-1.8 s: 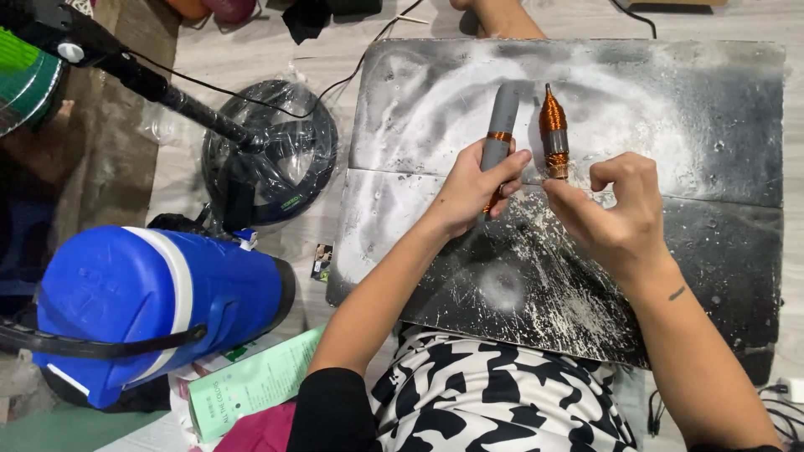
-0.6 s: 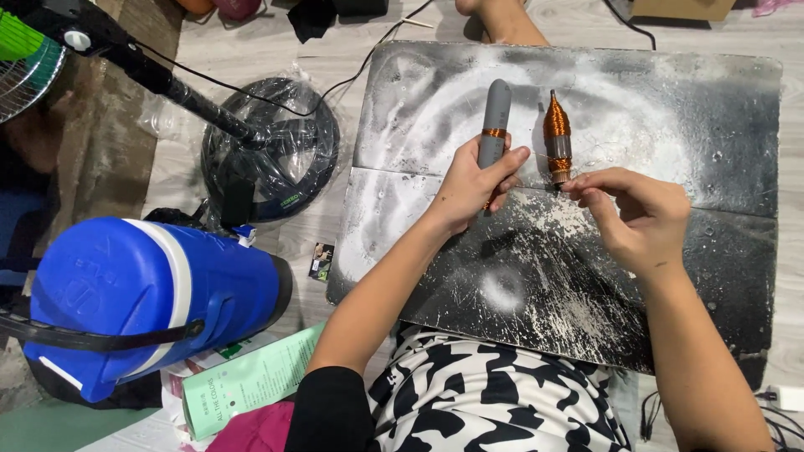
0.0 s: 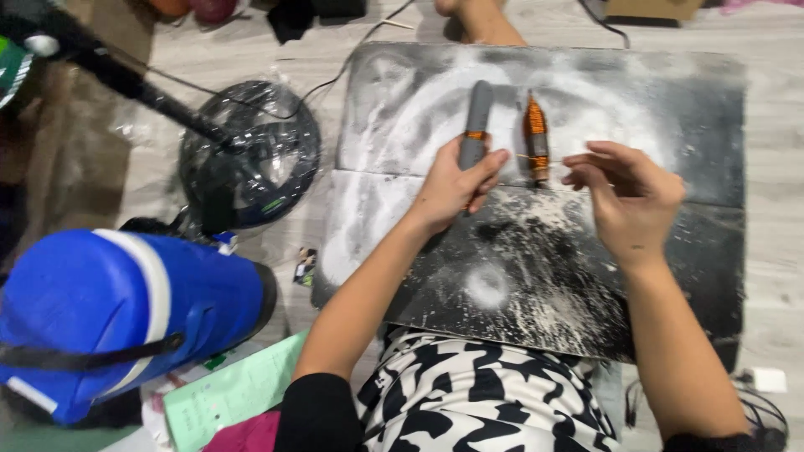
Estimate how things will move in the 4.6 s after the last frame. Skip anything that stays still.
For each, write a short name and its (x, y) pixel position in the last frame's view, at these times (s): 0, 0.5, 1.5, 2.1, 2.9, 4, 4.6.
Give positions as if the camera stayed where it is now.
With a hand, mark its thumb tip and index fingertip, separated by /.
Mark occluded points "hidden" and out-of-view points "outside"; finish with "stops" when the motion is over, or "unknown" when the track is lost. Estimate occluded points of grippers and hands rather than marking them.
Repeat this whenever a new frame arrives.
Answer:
gray handle wrapped with copper wire: (475, 137) (472, 136) (479, 142) (481, 147) (465, 137) (465, 139) (445, 127)
left hand: (503, 155)/(494, 153) (504, 149)/(487, 150) (511, 162)/(494, 156) (513, 169)/(495, 163) (498, 148)/(480, 150) (494, 152)/(477, 155) (472, 137)/(457, 141)
right hand: (575, 168)/(589, 143) (575, 165)/(575, 162) (546, 183)/(548, 179) (551, 181)/(545, 179) (588, 162)/(580, 123) (606, 145)/(598, 132) (612, 142)/(616, 141)

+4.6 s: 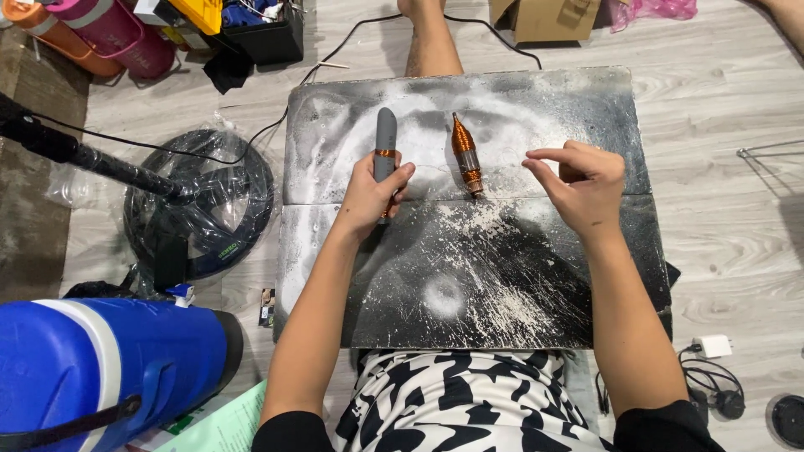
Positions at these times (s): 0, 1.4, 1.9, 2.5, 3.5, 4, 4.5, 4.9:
gray handle wrapped with copper wire: (386, 157) (426, 184) stops
left hand: (410, 164)/(399, 168) (437, 185)/(435, 197) (433, 178)/(438, 192) stops
right hand: (527, 156)/(530, 155) (463, 218)/(458, 201) (467, 211)/(471, 200) (481, 201)/(480, 200) (476, 199)/(474, 189) (480, 196)/(472, 186) (483, 216)/(459, 209) (465, 224)/(466, 232)

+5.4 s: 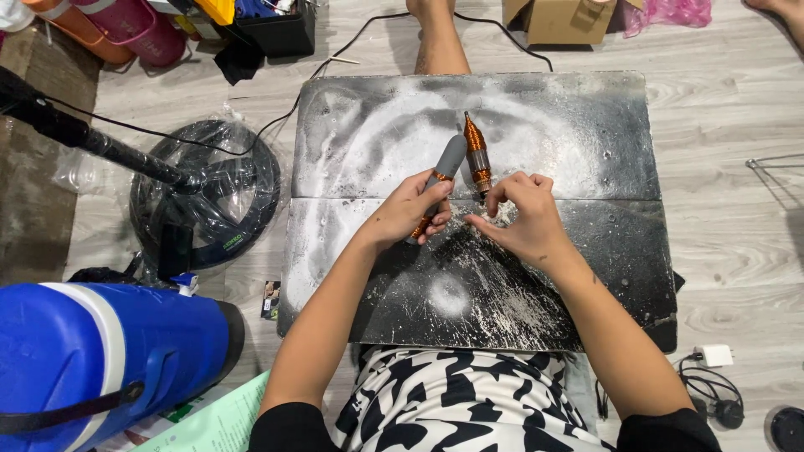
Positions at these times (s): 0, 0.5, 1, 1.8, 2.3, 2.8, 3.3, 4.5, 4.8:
gray handle wrapped with copper wire: (441, 178) (416, 163) (333, 137) (292, 141) (383, 145) (429, 151) (444, 193) (445, 166) (453, 181)
left hand: (449, 183)/(453, 194) (423, 158)/(428, 169) (340, 129)/(349, 138) (305, 139)/(310, 147) (403, 151)/(408, 126) (442, 156)/(437, 176) (442, 203)/(432, 204) (447, 177)/(445, 177) (450, 196)/(449, 172)
right hand: (473, 213)/(485, 210) (508, 233)/(510, 236) (691, 244)/(685, 247) (682, 211)/(685, 219) (585, 204)/(597, 181) (468, 190)/(466, 183) (469, 196)/(471, 194) (473, 185)/(472, 179) (467, 192)/(471, 189)

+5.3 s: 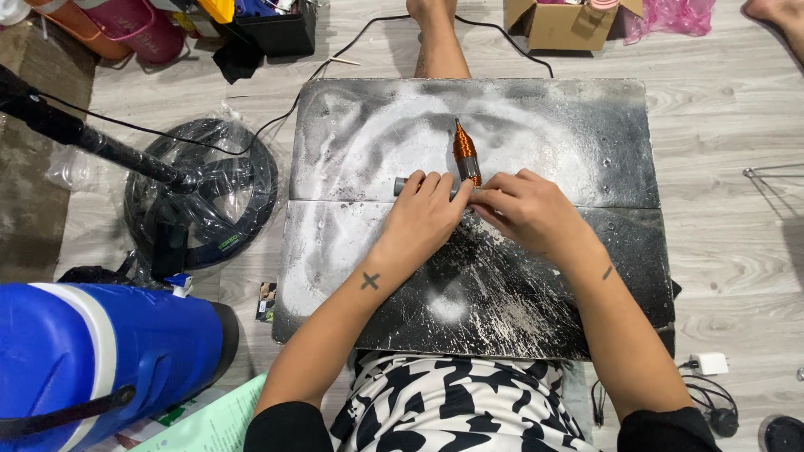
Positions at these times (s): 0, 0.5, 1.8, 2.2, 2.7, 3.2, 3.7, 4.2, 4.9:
gray handle wrapped with copper wire: (445, 192) (456, 201) (453, 184) (458, 183) (459, 186) (460, 185) (463, 186) stops
left hand: (454, 197)/(463, 180) (461, 208)/(461, 183) (456, 195)/(462, 165) (456, 198)/(469, 184) (462, 202)/(471, 196) (465, 203)/(470, 200) (465, 206)/(472, 202) stops
right hand: (477, 204)/(475, 199) (492, 196)/(489, 192) (477, 195)/(475, 178) (484, 190)/(477, 185) (492, 193)/(480, 190) (486, 200)/(483, 200) (493, 199)/(485, 190) (489, 207)/(489, 209) (495, 211)/(494, 201)

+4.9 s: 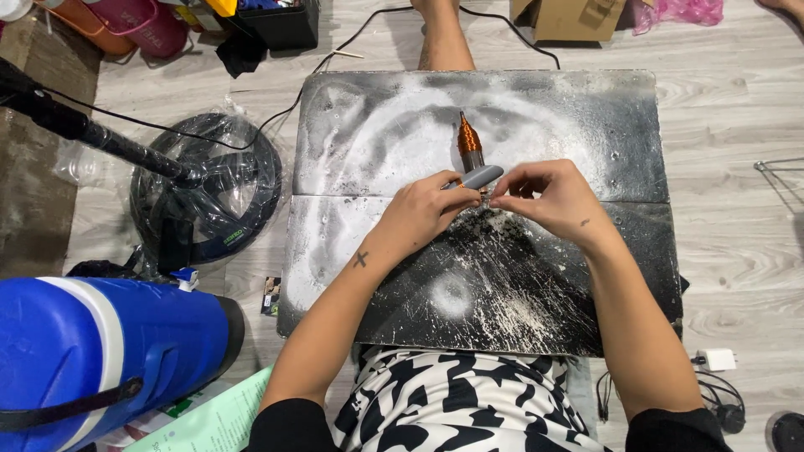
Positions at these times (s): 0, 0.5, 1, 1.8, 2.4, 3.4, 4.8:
gray handle wrapped with copper wire: (467, 183) (465, 184) (462, 181) (466, 190) (459, 184) (463, 210) (472, 275)
left hand: (470, 201)/(477, 198) (467, 201)/(476, 200) (466, 200)/(478, 196) (468, 208)/(478, 209) (457, 201)/(466, 197) (460, 221)/(460, 195) (456, 286)/(470, 260)
right hand: (497, 204)/(496, 194) (500, 188)/(487, 189) (499, 195)/(493, 204) (496, 204)/(488, 194) (490, 206)/(479, 204) (511, 222)/(503, 221) (489, 246)/(475, 254)

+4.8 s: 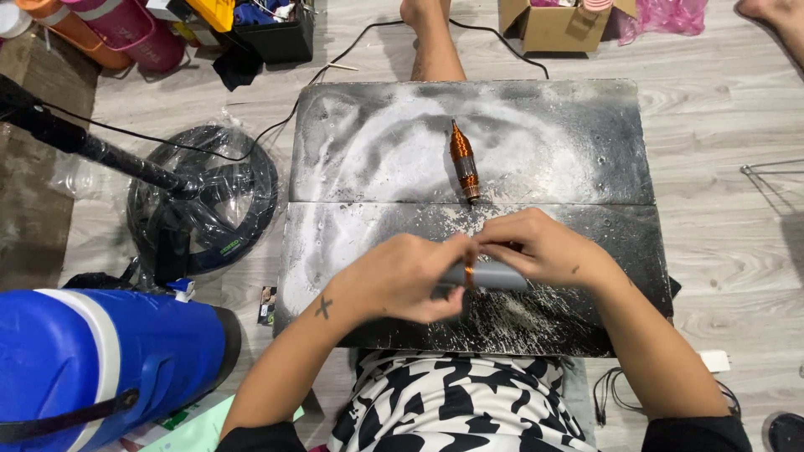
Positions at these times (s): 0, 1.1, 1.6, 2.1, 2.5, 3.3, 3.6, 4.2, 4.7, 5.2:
gray handle wrapped with copper wire: (469, 274) (441, 180) (443, 177) (444, 201) (438, 202) (443, 210) (439, 207) (432, 203) (440, 205) (441, 201)
left hand: (454, 285)/(467, 259) (463, 189)/(460, 174) (452, 181)/(460, 189) (464, 207)/(452, 196) (460, 204)/(446, 196) (470, 210)/(457, 202) (470, 204)/(453, 199) (462, 200)/(446, 196) (468, 208)/(452, 204) (467, 208)/(451, 201)
right hand: (486, 246)/(472, 254) (478, 204)/(472, 184) (475, 204)/(472, 198) (478, 207)/(476, 206) (480, 210)/(479, 206) (479, 212)/(477, 211) (472, 222)/(469, 218) (479, 216)/(478, 203) (474, 212)/(472, 199) (481, 219)/(471, 195)

